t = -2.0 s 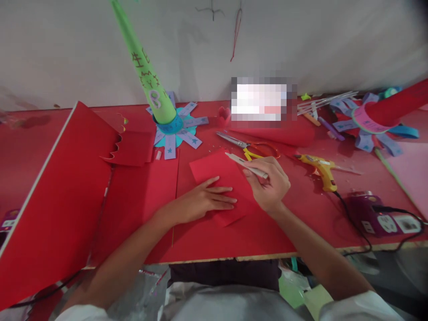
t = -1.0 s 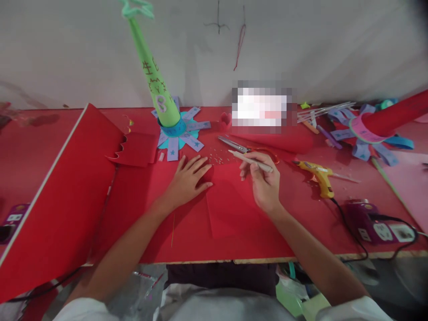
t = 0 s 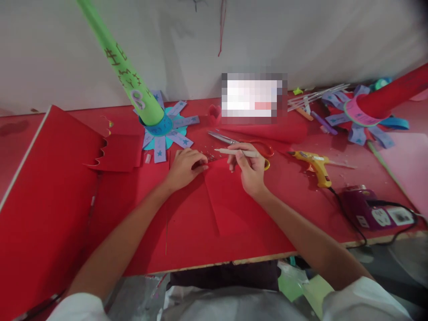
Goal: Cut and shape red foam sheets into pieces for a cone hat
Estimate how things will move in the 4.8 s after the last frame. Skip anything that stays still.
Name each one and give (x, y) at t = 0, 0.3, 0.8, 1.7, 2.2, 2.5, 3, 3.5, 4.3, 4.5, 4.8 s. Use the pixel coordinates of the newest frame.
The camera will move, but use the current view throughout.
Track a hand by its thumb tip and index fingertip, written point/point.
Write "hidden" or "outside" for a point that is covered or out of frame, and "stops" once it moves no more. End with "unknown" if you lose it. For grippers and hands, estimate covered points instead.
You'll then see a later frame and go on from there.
white marker pen: (237, 152) (226, 166) (225, 165) (222, 162) (222, 162) (236, 152) (257, 143) (257, 144) (261, 142) (264, 142) (266, 140)
left hand: (209, 165)/(204, 166) (207, 162)/(206, 164) (206, 162)/(207, 162) (200, 152)/(195, 155) (200, 153)/(195, 157) (199, 153)/(193, 157) (199, 152)/(185, 156) stops
right hand: (236, 151)/(229, 151) (220, 165)/(218, 169) (216, 167)/(216, 170) (215, 163)/(218, 163) (215, 164)/(217, 164) (231, 151)/(231, 151) (254, 142)/(254, 142) (252, 142)/(252, 143) (258, 139)/(256, 143) (260, 138)/(259, 141) (263, 137)/(261, 139)

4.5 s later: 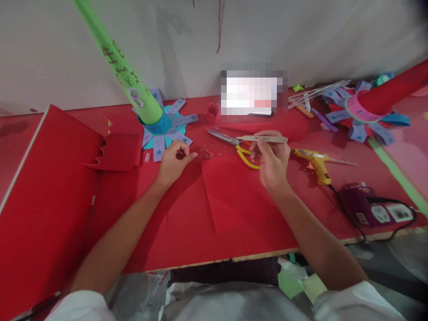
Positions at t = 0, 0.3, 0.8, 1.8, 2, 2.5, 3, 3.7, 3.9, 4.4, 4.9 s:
white marker pen: (262, 139) (264, 138) (264, 137) (262, 139) (262, 139) (259, 141) (257, 142) (255, 143) (253, 147) (232, 160) (220, 163)
left hand: (197, 152)/(186, 156) (197, 152)/(186, 156) (199, 154)/(187, 157) (194, 151)/(187, 153) (196, 152)/(194, 147) (196, 152)/(197, 152) (196, 152)/(197, 153) (197, 153)/(199, 153) (202, 158)/(204, 158) (201, 163)/(207, 164) (201, 161)/(207, 160)
right hand: (258, 136)/(257, 138) (261, 135)/(259, 137) (261, 134)/(260, 137) (259, 136)/(258, 138) (258, 137)/(257, 139) (255, 139)/(253, 140) (251, 141)/(250, 142) (249, 142)/(248, 143) (247, 145)/(246, 148) (224, 161)/(225, 161) (211, 166)/(213, 165)

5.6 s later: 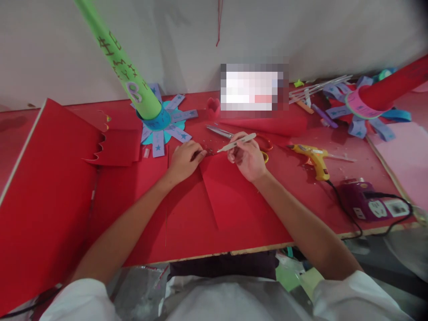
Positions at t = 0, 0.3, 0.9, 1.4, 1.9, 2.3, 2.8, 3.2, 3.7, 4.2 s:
white marker pen: (237, 144) (237, 143) (238, 142) (234, 145) (225, 154) (221, 159) (217, 161) stops
left hand: (204, 151)/(201, 157) (214, 165)/(206, 157) (212, 165)/(211, 156) (208, 160)/(213, 157) (205, 159)/(211, 158) stops
right hand: (236, 141)/(234, 144) (235, 141)/(234, 143) (237, 139)/(235, 142) (231, 143)/(230, 146) (219, 155)/(221, 156) (213, 160)/(215, 160) (211, 165)/(210, 163) (210, 166)/(209, 164) stops

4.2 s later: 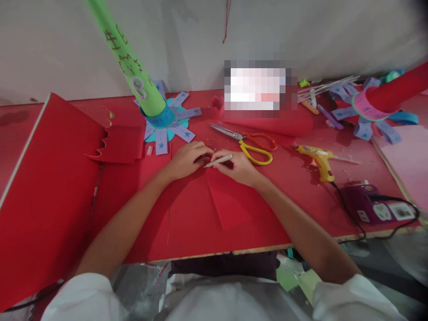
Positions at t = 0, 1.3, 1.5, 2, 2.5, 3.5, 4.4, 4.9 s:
white marker pen: (219, 161) (219, 160) (219, 160) (219, 160) (221, 159) (232, 156) (239, 157) (245, 159)
left hand: (205, 158)/(212, 158) (207, 158)/(212, 158) (207, 158)/(212, 158) (206, 158)/(213, 158) (204, 157)/(213, 158) (216, 170)/(213, 160) (216, 179)/(213, 160) (217, 178)/(213, 161)
right hand: (214, 164)/(212, 165) (213, 163)/(211, 163) (214, 163)/(211, 163) (214, 163)/(212, 163) (218, 161)/(216, 161) (227, 159)/(225, 160) (233, 160)/(232, 160) (240, 162)/(238, 164)

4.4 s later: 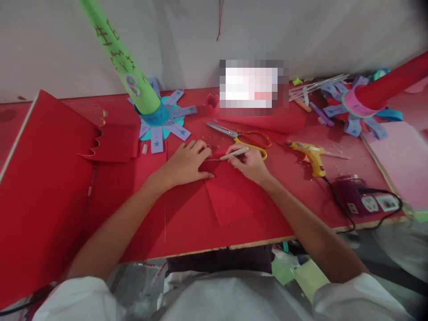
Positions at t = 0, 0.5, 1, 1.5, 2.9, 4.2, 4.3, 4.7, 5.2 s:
white marker pen: (234, 154) (241, 156) (248, 160) (254, 167) (261, 184) (252, 207) (252, 208) (245, 216) (239, 220)
right hand: (228, 157)/(227, 158) (235, 159)/(233, 161) (242, 162)/(241, 164) (247, 168)/(244, 169) (253, 184)/(251, 185) (247, 207)/(244, 209) (246, 210)/(242, 211) (239, 218)/(236, 220) (236, 221)/(231, 225)

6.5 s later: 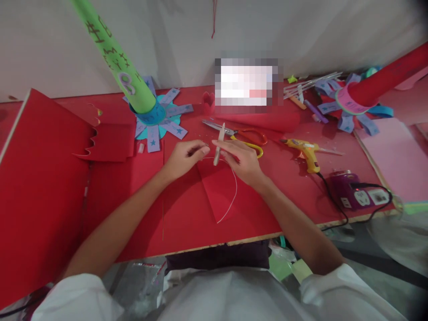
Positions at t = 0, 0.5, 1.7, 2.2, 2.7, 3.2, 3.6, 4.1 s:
folded red foam sheet: (227, 182) (227, 182) (212, 128) (179, 51) (202, 93) (208, 96) (214, 108) (214, 115)
white marker pen: (219, 144) (176, 139) hidden (166, 143) stops
scissors with yellow and red handles: (235, 135) (235, 135) hidden (239, 140) (269, 123) (271, 124) (286, 122) (287, 122)
left hand: (210, 147)/(205, 157) (170, 147)/(166, 148) (188, 139)/(179, 136) (160, 102)/(146, 105) (182, 115)/(170, 115) (185, 120)/(173, 121) (186, 125)/(175, 120) (217, 145)/(204, 158)
right hand: (223, 151)/(210, 143) (246, 139)/(240, 139) (246, 142)/(242, 137) (238, 150)/(234, 144) (244, 140)/(245, 150) (243, 136)/(248, 146) (247, 137)/(253, 141) (248, 136)/(257, 140)

